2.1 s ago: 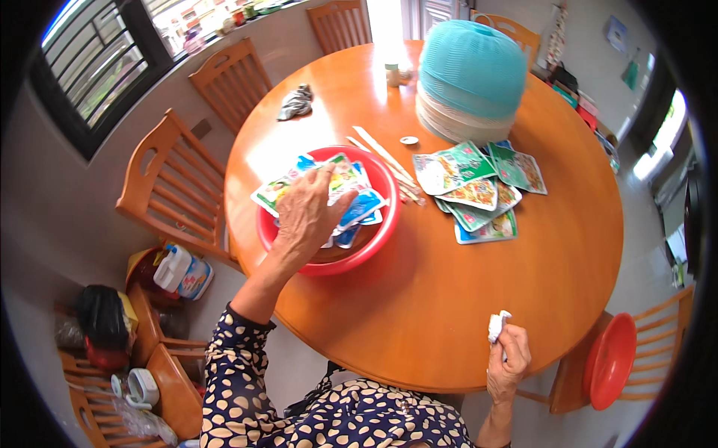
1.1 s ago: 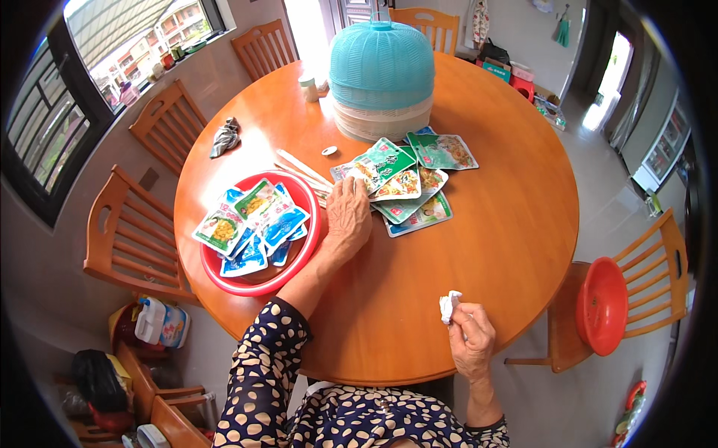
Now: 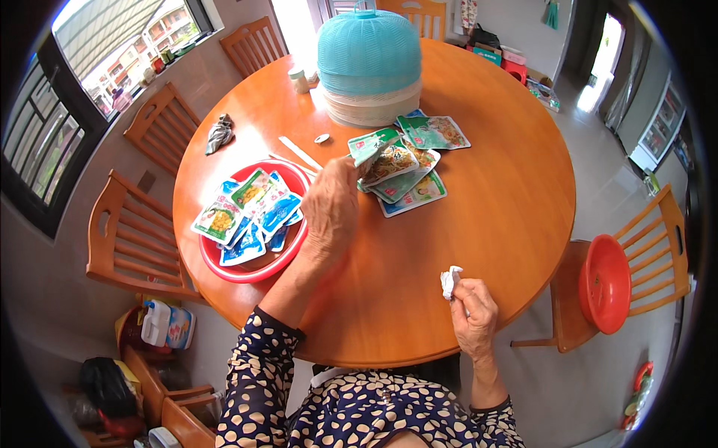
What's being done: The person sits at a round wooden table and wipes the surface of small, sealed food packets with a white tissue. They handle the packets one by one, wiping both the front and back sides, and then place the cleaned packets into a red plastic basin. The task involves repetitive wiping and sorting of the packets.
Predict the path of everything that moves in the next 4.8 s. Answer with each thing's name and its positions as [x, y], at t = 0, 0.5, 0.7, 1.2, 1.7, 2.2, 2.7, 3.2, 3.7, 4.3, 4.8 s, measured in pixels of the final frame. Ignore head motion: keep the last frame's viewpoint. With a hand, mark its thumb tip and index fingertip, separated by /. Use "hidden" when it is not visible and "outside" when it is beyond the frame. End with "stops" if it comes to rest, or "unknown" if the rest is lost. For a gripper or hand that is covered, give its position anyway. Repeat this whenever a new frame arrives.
crumpled white tissue: [450, 281] [470, 278] [470, 275] [421, 247] [376, 254] [395, 242] [357, 240] [399, 263] [388, 235] [406, 265] [418, 228]
green pickled vegetable packet: [371, 151] [395, 252] [394, 261] [390, 258] [393, 259] [392, 262] [396, 262] [395, 266] [397, 264] [394, 258] [401, 249]
left hand: [353, 170]/[347, 168] [350, 228]/[352, 234] [361, 251]/[347, 229] [377, 305]/[393, 282] [377, 307]/[392, 285] [379, 308]/[398, 286] [378, 309]/[397, 286] [379, 309]/[398, 287] [377, 304]/[397, 286] [377, 312]/[395, 290] [384, 295]/[398, 261]
right hand: [454, 298]/[451, 287] [468, 296]/[468, 282] [470, 292]/[470, 280] [426, 264]/[419, 255] [390, 266]/[378, 256] [408, 260]/[399, 253] [370, 249]/[363, 247] [409, 270]/[405, 266] [395, 245]/[392, 243] [418, 279]/[416, 273] [426, 246]/[423, 242]

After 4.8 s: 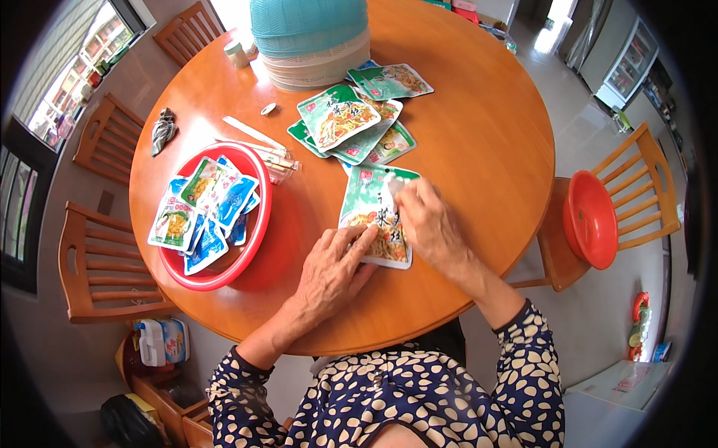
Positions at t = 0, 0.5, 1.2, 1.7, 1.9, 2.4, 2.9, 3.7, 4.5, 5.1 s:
crumpled white tissue: [393, 188] [404, 216] [409, 259] [377, 198] [386, 230] [386, 241] [368, 244] [352, 233] [385, 208] [419, 198]
green pickled vegetable packet: [378, 216] [378, 242] [377, 241] [377, 242] [375, 242] [378, 244] [378, 243] [380, 243] [384, 235] [388, 237]
left hand: [369, 267]/[377, 229] [380, 285]/[383, 254] [377, 278]/[388, 239] [381, 280]/[381, 243] [383, 280]/[376, 243] [385, 286]/[379, 255] [382, 300]/[396, 274] [378, 305]/[392, 282] [333, 238]/[341, 238] [348, 246]/[357, 229]
right hand: [405, 207]/[401, 202] [418, 229]/[416, 226] [422, 276]/[420, 272] [392, 209]/[386, 199] [409, 255]/[394, 234] [400, 242]/[389, 233] [379, 242]/[369, 239] [365, 230]/[359, 229] [407, 225]/[390, 207] [432, 210]/[425, 204]

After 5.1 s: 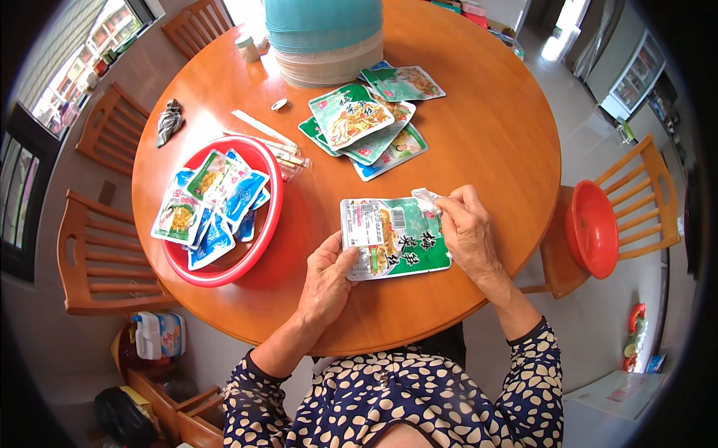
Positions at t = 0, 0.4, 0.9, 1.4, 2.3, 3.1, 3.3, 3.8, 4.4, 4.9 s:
crumpled white tissue: [426, 200] [352, 211] [442, 210] [369, 226] [350, 213] [365, 217] [357, 217] [389, 264] [374, 241] [417, 225]
right hand: [440, 212]/[432, 207] [376, 225]/[359, 207] [460, 216]/[442, 197] [380, 266]/[368, 239] [365, 219]/[353, 209] [378, 244]/[366, 217] [365, 242]/[358, 213] [399, 272]/[389, 259] [391, 271]/[382, 256] [422, 242]/[420, 232]

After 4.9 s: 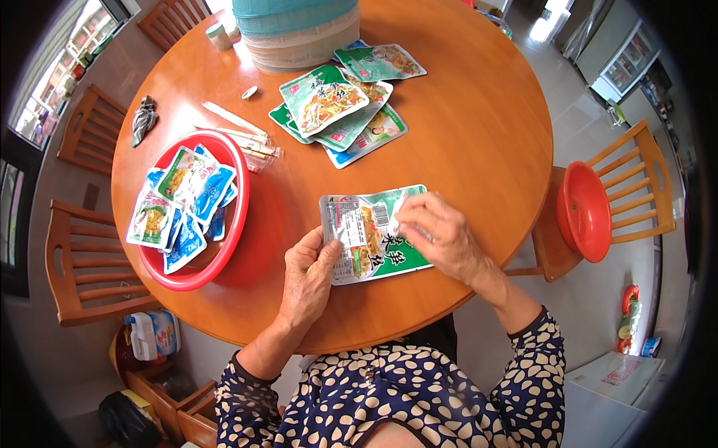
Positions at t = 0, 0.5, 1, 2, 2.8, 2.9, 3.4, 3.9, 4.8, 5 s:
crumpled white tissue: [398, 213] [411, 247] [359, 242] [354, 218] [344, 252] [345, 253] [347, 208] [403, 194] [448, 215] [448, 214]
left hand: [338, 240]/[349, 225] [335, 240]/[342, 224] [336, 241]/[344, 225] [340, 241]/[349, 223] [324, 233]/[346, 221] [326, 233]/[347, 221] [348, 242]/[348, 222] [349, 244]/[348, 222] [354, 242]/[354, 221] [336, 252]/[336, 229]
right hand: [404, 231]/[401, 221] [414, 257]/[410, 248] [372, 269]/[363, 257] [360, 230]/[358, 223] [355, 268]/[346, 263] [357, 271]/[348, 267] [351, 224]/[345, 215] [404, 207]/[403, 203] [449, 228]/[446, 222] [449, 226]/[447, 220]

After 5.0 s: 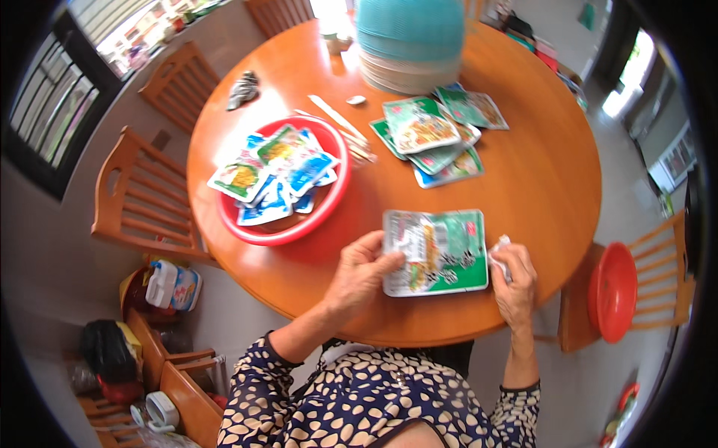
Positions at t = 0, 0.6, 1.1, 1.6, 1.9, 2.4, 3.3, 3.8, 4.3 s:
crumpled white tissue: [499, 253] [496, 251] [504, 259] [506, 259] [499, 257] [496, 258] [496, 256] [445, 269] [451, 224]
green pickled vegetable packet: [434, 252] [415, 243] [283, 183] stops
green pickled vegetable packet: [422, 124] [422, 124] [422, 124] [422, 124] [422, 124] [422, 124] [426, 158] [430, 252] [431, 253]
left hand: [401, 256]/[407, 237] [371, 251]/[373, 223] [261, 199]/[234, 172] [264, 212]/[234, 185] [234, 187]/[228, 177] [404, 198]/[402, 170] [412, 196]/[416, 194] [404, 307]/[418, 287] [406, 310]/[424, 289]
right hand: [497, 265]/[497, 259] [495, 264]/[496, 256] [502, 268]/[502, 260] [503, 270]/[504, 261] [498, 270]/[499, 260] [492, 271]/[495, 261] [492, 268]/[495, 258] [443, 288]/[445, 279] [449, 237]/[450, 230]

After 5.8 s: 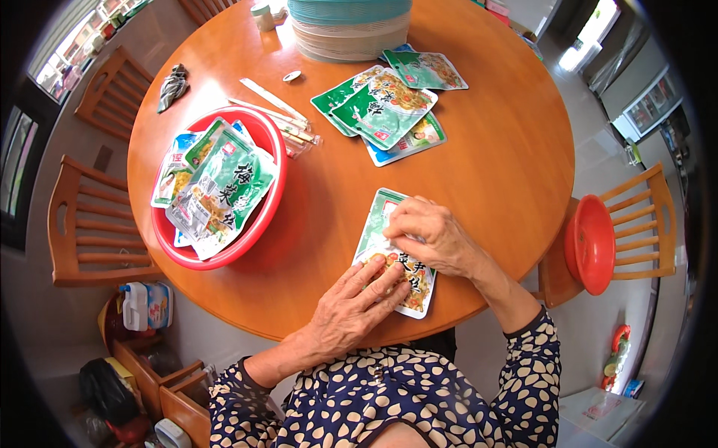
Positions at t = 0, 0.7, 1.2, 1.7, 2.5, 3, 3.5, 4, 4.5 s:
crumpled white tissue: [398, 233] [384, 244] [392, 200] [413, 235] [418, 245] [412, 199] [407, 219] [355, 232] [398, 219]
left hand: [382, 309]/[405, 282] [382, 310]/[404, 282] [381, 307]/[404, 283] [382, 310]/[403, 285] [385, 288]/[396, 247] [389, 290]/[391, 249] [394, 293]/[391, 251] [394, 295]/[383, 266] [396, 295]/[387, 260]
right hand: [394, 239]/[393, 237] [394, 247]/[391, 242] [396, 209]/[395, 205] [417, 249]/[414, 243] [420, 258]/[417, 250] [420, 202]/[421, 200] [415, 223]/[416, 220] [364, 233]/[361, 229] [408, 223]/[410, 221]

